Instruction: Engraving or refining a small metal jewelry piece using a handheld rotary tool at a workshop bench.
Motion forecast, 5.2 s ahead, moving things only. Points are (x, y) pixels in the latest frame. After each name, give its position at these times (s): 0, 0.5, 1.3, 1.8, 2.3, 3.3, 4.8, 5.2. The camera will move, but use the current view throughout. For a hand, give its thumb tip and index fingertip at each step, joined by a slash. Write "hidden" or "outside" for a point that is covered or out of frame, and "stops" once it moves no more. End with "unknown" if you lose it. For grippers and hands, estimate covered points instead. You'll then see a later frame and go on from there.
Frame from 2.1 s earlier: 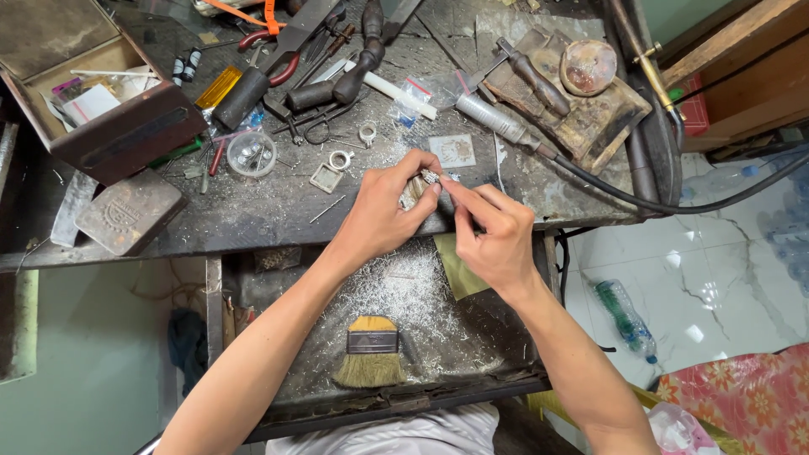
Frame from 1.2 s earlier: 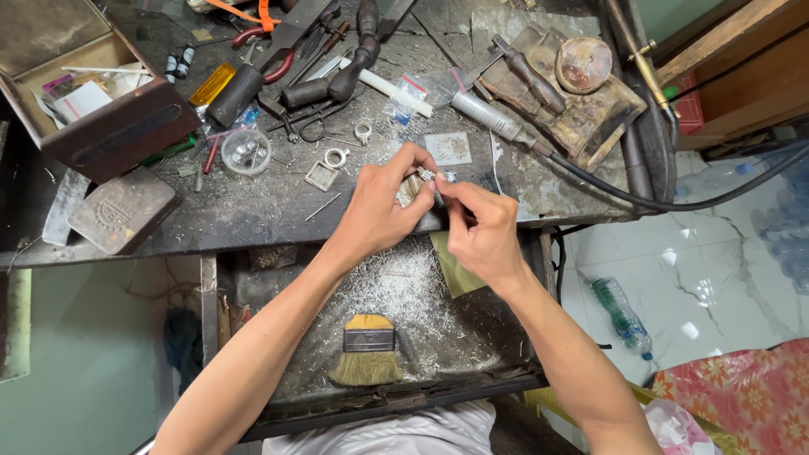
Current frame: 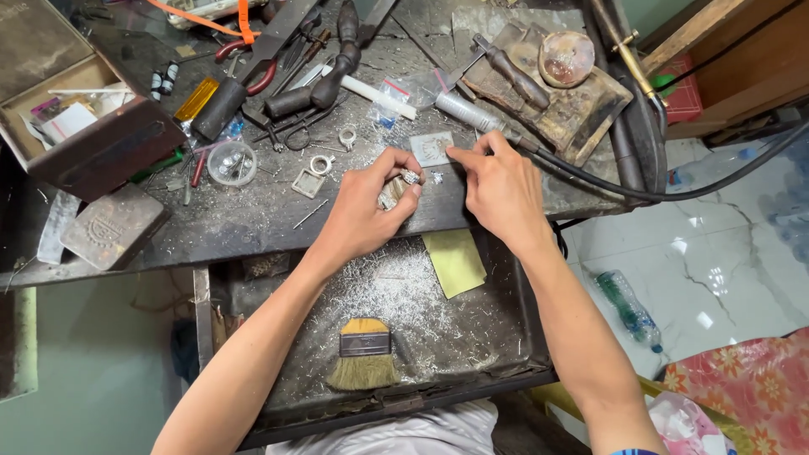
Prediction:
thin dark pointed hand tool: hidden (473, 181) (460, 191) (460, 190) (467, 188) (433, 196) hidden hidden
right hand: (474, 167)/(450, 156) (485, 189)/(470, 182) (478, 199)/(461, 195) (474, 194)/(461, 189) (476, 188)/(459, 180) (442, 192)/(420, 188) (442, 192)/(417, 194) (447, 197)/(417, 199)

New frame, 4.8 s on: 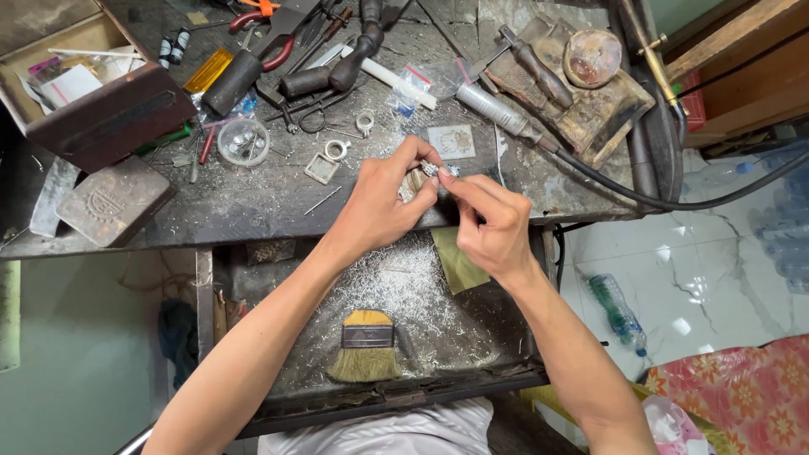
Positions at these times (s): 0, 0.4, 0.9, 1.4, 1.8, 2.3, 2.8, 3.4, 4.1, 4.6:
right hand: (460, 186)/(436, 186) (465, 192)/(435, 192) (471, 198)/(439, 196) (502, 166)/(477, 153) (493, 164)/(467, 148) (486, 183)/(466, 174) (493, 183)/(471, 175) (489, 183)/(470, 178) (487, 181)/(469, 175) (495, 184)/(477, 178)

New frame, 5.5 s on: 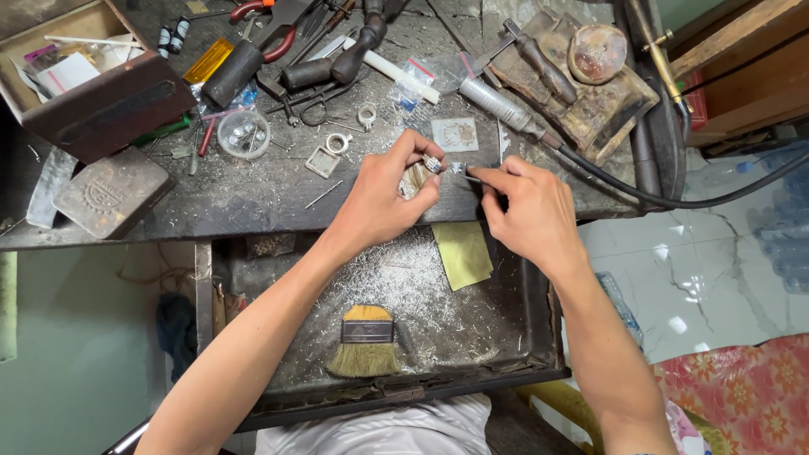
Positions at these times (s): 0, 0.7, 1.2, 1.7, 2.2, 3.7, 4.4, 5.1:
thin dark pointed hand tool: (477, 179) (486, 175) (498, 162) (481, 183) (485, 172) (496, 177) (490, 178) (489, 176)
right hand: (488, 191)/(473, 178) (490, 179)/(477, 172) (498, 164)/(493, 160) (493, 193)/(479, 180) (480, 169)/(481, 172) (505, 180)/(483, 163) (505, 184)/(485, 176) (504, 184)/(486, 174)

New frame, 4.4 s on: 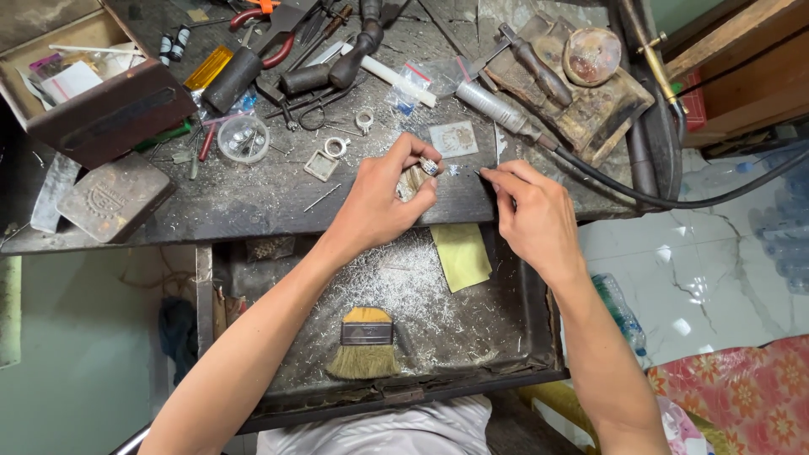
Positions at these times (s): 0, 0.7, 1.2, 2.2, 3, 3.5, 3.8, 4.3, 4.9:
thin dark pointed hand tool: (487, 178) (486, 177) (484, 178) (480, 190) (455, 191) (455, 191) (453, 190) (449, 190) hidden
right hand: (502, 185)/(482, 176) (501, 184)/(483, 175) (500, 184)/(482, 176) (485, 188)/(466, 172) (463, 188)/(439, 173) stops

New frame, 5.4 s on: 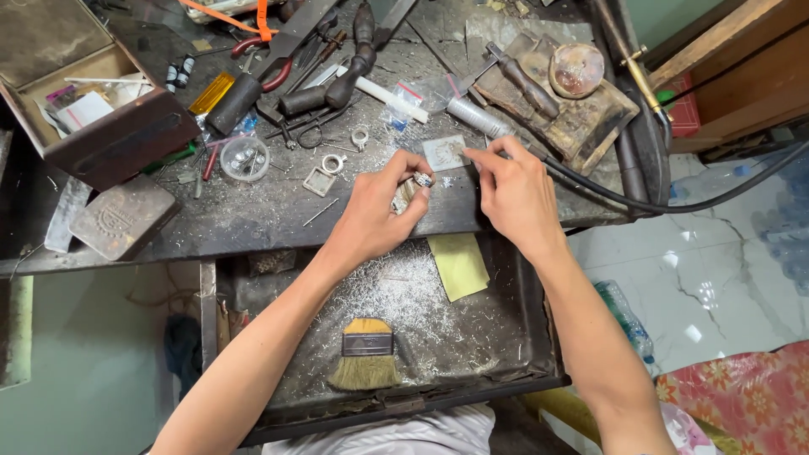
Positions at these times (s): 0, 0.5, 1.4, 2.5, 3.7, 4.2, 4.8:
thin dark pointed hand tool: hidden (478, 178) (473, 185) (472, 185) (465, 192) (466, 189) (473, 196)
right hand: (486, 166)/(467, 157) (490, 181)/(468, 167) (488, 190)/(467, 180) (487, 189)/(470, 180) (479, 197)/(464, 190) (484, 195)/(468, 188) (486, 200)/(471, 193)

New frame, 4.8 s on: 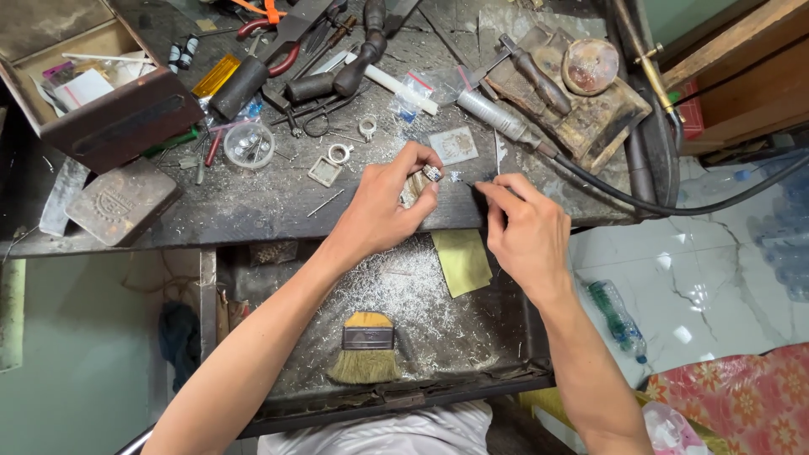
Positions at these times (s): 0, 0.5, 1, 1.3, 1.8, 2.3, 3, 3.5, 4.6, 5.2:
thin dark pointed hand tool: (480, 192) (473, 187) (479, 188) (471, 187) (481, 186) (460, 201) (453, 199) (452, 198) hidden hidden
right hand: (494, 197)/(478, 190) (488, 193)/(473, 187) (493, 192)/(478, 185) (487, 194)/(473, 187) (495, 188)/(482, 182) (468, 197)/(447, 183) (465, 197)/(440, 184) (465, 196)/(439, 184) (469, 201)/(438, 200) (465, 201)/(438, 188)

